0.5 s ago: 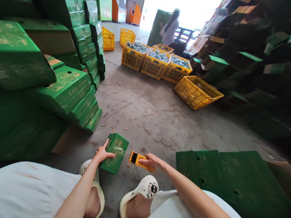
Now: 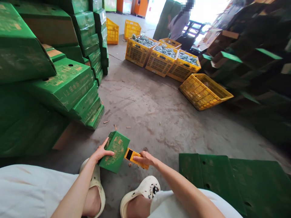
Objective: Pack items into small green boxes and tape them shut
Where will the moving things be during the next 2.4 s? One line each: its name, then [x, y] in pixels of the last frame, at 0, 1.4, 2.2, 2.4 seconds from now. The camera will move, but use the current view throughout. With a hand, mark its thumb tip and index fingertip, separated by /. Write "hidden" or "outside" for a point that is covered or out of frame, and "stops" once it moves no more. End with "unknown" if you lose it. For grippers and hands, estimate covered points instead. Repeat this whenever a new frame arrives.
orange tape dispenser: [136, 158] [131, 156] [144, 163] [143, 162]
small green box: [114, 152] [120, 158] stops
left hand: [114, 153]/[108, 137] [119, 159]/[115, 143] [119, 159]/[114, 142] [121, 161]/[116, 143]
right hand: [133, 158]/[139, 162] [130, 159]/[137, 160] [141, 163]/[148, 168] [140, 164]/[147, 166]

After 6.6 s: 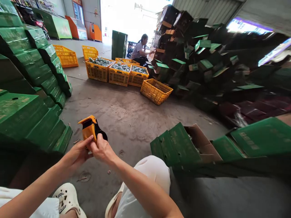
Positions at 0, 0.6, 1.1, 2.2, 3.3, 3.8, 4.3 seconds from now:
orange tape dispenser: [91, 131] [89, 137] [91, 137] [104, 147] [120, 151] stops
small green box: [187, 144] [184, 146] hidden [92, 157] [100, 158] stops
left hand: [93, 137]/[98, 137] [92, 137]/[94, 140] [95, 136]/[95, 139] [105, 156]/[107, 154] [93, 160]/[88, 158] [96, 155]/[88, 149] [87, 155]/[86, 149]
right hand: [90, 142]/[94, 141] [184, 138]/[193, 143] unknown

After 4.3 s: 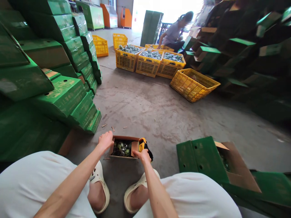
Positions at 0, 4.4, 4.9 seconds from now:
left hand: [114, 143]/[113, 137] [118, 151]/[121, 138] [119, 159]/[122, 147]

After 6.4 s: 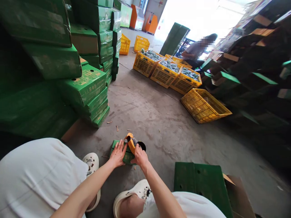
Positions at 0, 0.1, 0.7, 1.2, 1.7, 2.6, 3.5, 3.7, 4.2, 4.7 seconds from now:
orange tape dispenser: [133, 144] [133, 144] [135, 139] [135, 139] [135, 139] [134, 140] [134, 139] [136, 141] [127, 150] [126, 150]
left hand: [124, 164]/[127, 144] [124, 164]/[127, 145] [125, 164]/[127, 147] [123, 163]/[125, 147] [119, 162]/[123, 148] [120, 164]/[124, 147] [121, 164]/[125, 147] [121, 164]/[125, 147] [122, 163]/[125, 146] [113, 147]/[118, 144]
right hand: [133, 163]/[135, 145] [134, 162]/[134, 145] [134, 153]/[136, 141] [134, 156]/[135, 141] [133, 156]/[135, 141] [130, 156]/[135, 144] [136, 139]/[137, 143] [137, 136]/[138, 143] [127, 149]/[130, 152] [127, 149]/[131, 154]

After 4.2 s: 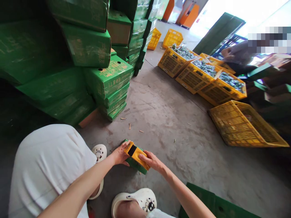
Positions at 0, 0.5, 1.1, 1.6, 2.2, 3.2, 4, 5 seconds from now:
orange tape dispenser: [138, 156] [137, 156] [137, 155] [137, 155] [135, 153] [137, 153] [147, 160] [150, 165]
left hand: [128, 166]/[135, 149] [123, 147]/[129, 144] [132, 144]/[128, 148] [119, 139]/[119, 141] [110, 137]/[112, 138] [121, 159]/[129, 138] [123, 161]/[131, 145] [132, 168]/[140, 148]
right hand: [138, 155]/[140, 159] [138, 155]/[141, 161] [138, 155]/[138, 159] [137, 154]/[142, 161] [135, 152]/[139, 160] [136, 152]/[140, 160] [144, 157]/[152, 166] [147, 165]/[151, 170]

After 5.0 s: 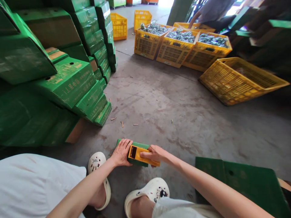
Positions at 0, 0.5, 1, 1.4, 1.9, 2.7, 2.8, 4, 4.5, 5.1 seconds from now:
orange tape dispenser: [143, 156] [154, 159] [154, 158] [153, 159] [167, 162] [167, 163] [179, 163] [160, 161] [156, 148] [148, 160]
left hand: [131, 165]/[134, 142] [131, 165]/[134, 144] [131, 164]/[135, 144] [138, 166]/[140, 144] [137, 165]/[140, 145] [145, 166]/[148, 146] [145, 167]/[148, 147] [127, 165]/[133, 146] [126, 155]/[121, 147] [133, 154]/[132, 155]
right hand: [138, 157]/[146, 160] [150, 159]/[160, 163] [149, 158]/[157, 162] [149, 159]/[157, 161] [160, 162]/[170, 164] [162, 163]/[171, 166] [173, 165]/[183, 169] [155, 162]/[160, 162] [155, 148]/[160, 153] [148, 161]/[153, 166]

